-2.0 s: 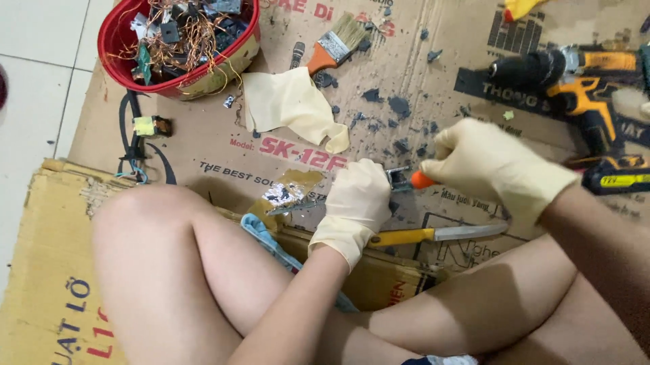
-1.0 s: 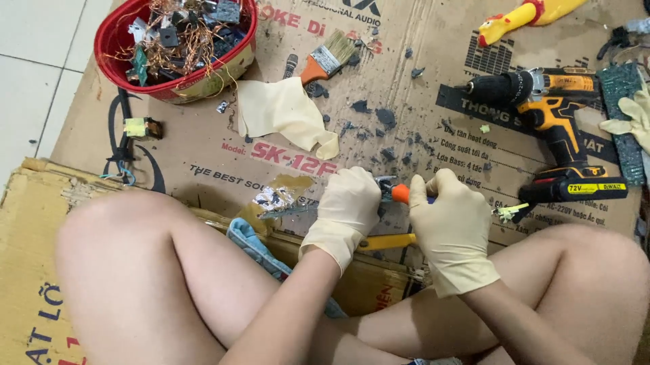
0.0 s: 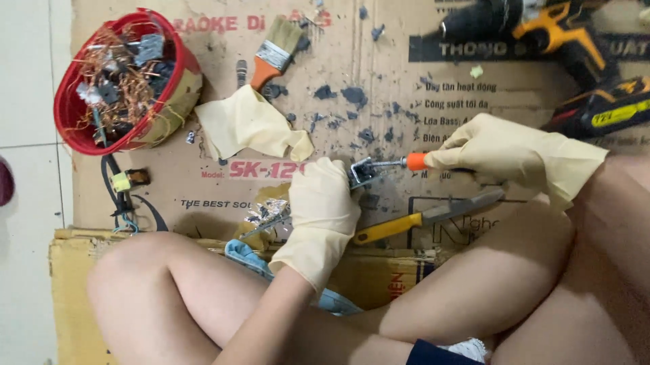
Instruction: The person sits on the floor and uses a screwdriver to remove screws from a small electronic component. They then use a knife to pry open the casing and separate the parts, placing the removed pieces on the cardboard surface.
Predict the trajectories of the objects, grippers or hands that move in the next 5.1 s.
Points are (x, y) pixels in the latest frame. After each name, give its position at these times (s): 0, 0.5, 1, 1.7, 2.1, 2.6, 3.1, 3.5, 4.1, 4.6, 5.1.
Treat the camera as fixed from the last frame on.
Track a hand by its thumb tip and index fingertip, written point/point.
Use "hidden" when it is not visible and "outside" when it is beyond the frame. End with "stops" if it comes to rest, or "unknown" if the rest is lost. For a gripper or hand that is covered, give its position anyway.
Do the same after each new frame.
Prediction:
orange and blue screwdriver: (416, 161) (418, 159) (442, 135) (423, 150) (409, 164) (408, 165) (401, 179) (384, 190) (399, 171) (400, 170) (443, 154)
green circuit board with components: (305, 203) (321, 197) (323, 192) (317, 196) (317, 202) (313, 204) (312, 207) (312, 208) (314, 205) (312, 207) (309, 208)
left hand: (350, 187)/(338, 177) (355, 181)/(345, 160) (345, 184)/(337, 165) (349, 185)/(339, 165) (340, 185)/(342, 174) (345, 187)/(343, 178) (344, 184)/(343, 178) (349, 189)/(344, 180) (352, 189)/(345, 176) stops
right hand: (431, 162)/(433, 178) (439, 165)/(444, 171) (457, 142)/(477, 143) (435, 154)/(451, 150) (411, 166)/(431, 165) (415, 165)/(438, 181) (406, 183)/(428, 196) (383, 199)/(415, 215) (405, 172)/(428, 166) (405, 171)/(430, 177) (457, 144)/(465, 186)

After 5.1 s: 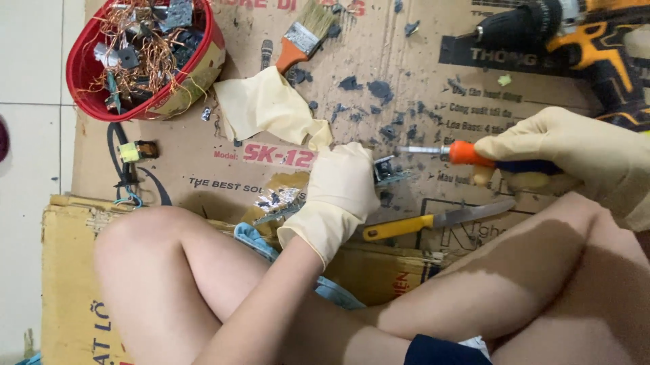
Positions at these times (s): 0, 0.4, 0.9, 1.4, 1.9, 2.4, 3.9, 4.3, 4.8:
orange and blue screwdriver: (465, 153) (503, 177) (579, 278) outside outside outside outside outside outside
green circuit board with components: (325, 199) outside stops
left hand: (364, 182)/(360, 168) (430, 181)/(430, 176) (473, 282)/(482, 288) outside (388, 336)/outside outside outside outside unknown
right hand: (481, 143)/(485, 187) (529, 158)/(506, 198) (607, 250)/(593, 285) outside outside outside outside outside outside

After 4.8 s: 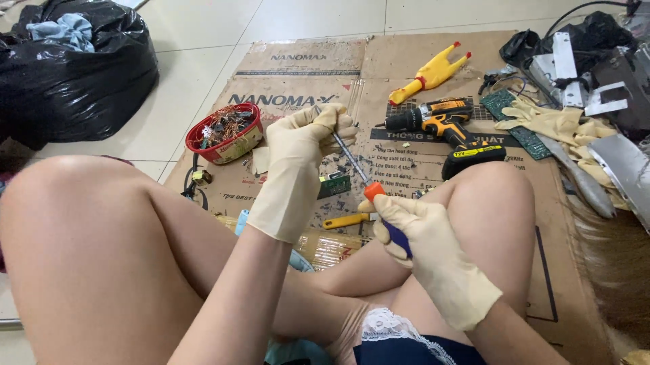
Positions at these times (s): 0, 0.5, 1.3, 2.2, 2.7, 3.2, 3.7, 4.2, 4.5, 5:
orange and blue screwdriver: (375, 193) (380, 193) (357, 178) (354, 185) (335, 181) (326, 176) (379, 189) (390, 157) (383, 184) (380, 203)
green circuit board with components: (330, 187) (330, 187) (330, 187) (330, 187) (330, 187) (330, 187) (330, 187) (310, 182) (315, 183) (305, 211)
left hand: (331, 105)/(334, 113) (350, 107)/(353, 112) (323, 128)/(332, 128) (322, 130)/(334, 130) (311, 138)/(321, 140) (309, 140)/(321, 138) (373, 139)/(386, 138) (284, 175)/(287, 175) (305, 174)/(304, 173) (335, 207)/(323, 198)
right hand: (378, 195)/(367, 204) (388, 190)/(379, 212) (349, 184)/(357, 185) (347, 185)/(345, 195) (329, 178)/(332, 175) (322, 172)/(326, 170) (377, 180)/(376, 186) (386, 153)/(381, 163) (389, 180)/(388, 192) (381, 211)/(384, 225)

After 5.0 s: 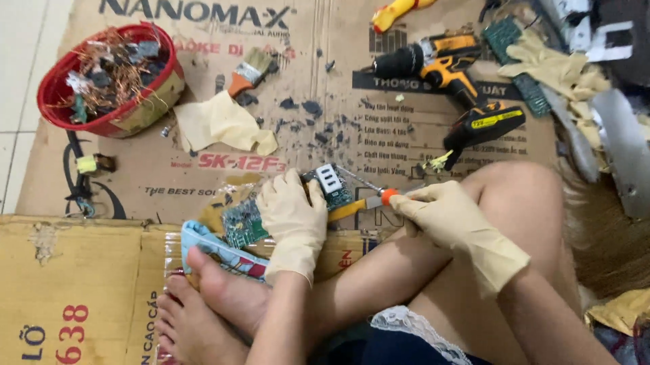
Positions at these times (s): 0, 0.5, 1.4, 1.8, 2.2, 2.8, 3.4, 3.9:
orange and blue screwdriver: (389, 197) (394, 199) (388, 165) (360, 128) (331, 144) (331, 144) (338, 148) (349, 118)
green circuit board with components: (284, 207) (292, 196) (286, 171) (273, 176) (264, 174) (267, 178) (270, 180) (266, 173)
left hand: (314, 185)/(297, 175) (324, 191)/(297, 157) (291, 132)/(285, 155) (282, 139)/(280, 153) (277, 132)/(276, 154) (278, 136)/(278, 156) (278, 135)/(278, 156) (271, 114)/(273, 133)
right hand: (392, 207)/(399, 228) (401, 209)/(399, 222) (397, 171)/(395, 183) (363, 122)/(373, 136) (332, 150)/(348, 156) (335, 146)/(348, 156) (339, 153)/(352, 166) (353, 116)/(349, 132)

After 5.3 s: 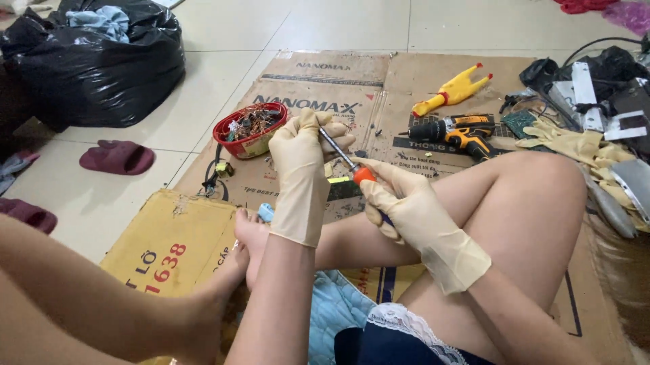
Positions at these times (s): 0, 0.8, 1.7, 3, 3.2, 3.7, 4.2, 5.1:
orange and blue screwdriver: (364, 177) (378, 168) (370, 165) (370, 191) (370, 189) (369, 193) (368, 194) (367, 198)
left hand: (304, 106)/(321, 118) (315, 93)/(336, 101) (335, 87)/(351, 96) (370, 145)/(380, 149) (367, 143)/(379, 150) (362, 144)/(373, 151) stops
right hand: (366, 183)/(361, 162) (379, 171)/(372, 152) (369, 169)/(371, 153) (374, 175)/(366, 179) (374, 176)/(367, 180) (373, 182)/(368, 190) (371, 180)/(365, 187) (373, 173)/(357, 208)

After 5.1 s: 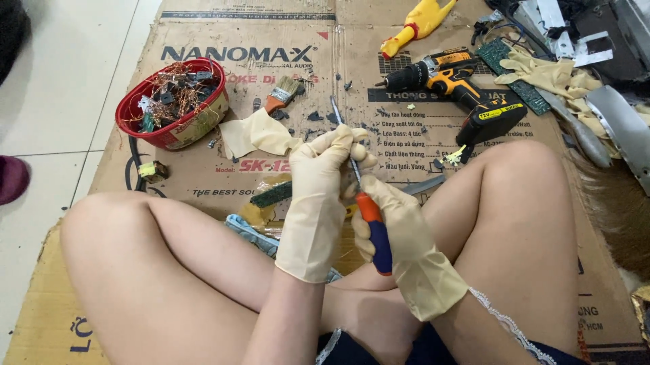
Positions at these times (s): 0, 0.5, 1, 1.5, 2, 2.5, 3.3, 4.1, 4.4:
orange and blue screwdriver: (365, 200) (365, 195) (362, 197) (361, 192) (361, 194) (367, 193) (368, 198) (383, 190) (383, 193)
left hand: (342, 126)/(354, 132) (349, 124)/(357, 131) (340, 127)/(350, 131) (341, 135)/(350, 137) (342, 130)/(354, 137) (335, 133)/(348, 141) (346, 148)/(358, 155) (381, 172)/(384, 162) (392, 176)/(395, 160)
right hand: (367, 166)/(359, 218) (370, 183)/(357, 194) (359, 174)/(359, 192) (363, 177)/(352, 186) (364, 178)/(352, 195) (365, 193)/(360, 200) (362, 191)/(358, 202) (379, 180)/(378, 208) (399, 178)/(379, 210)

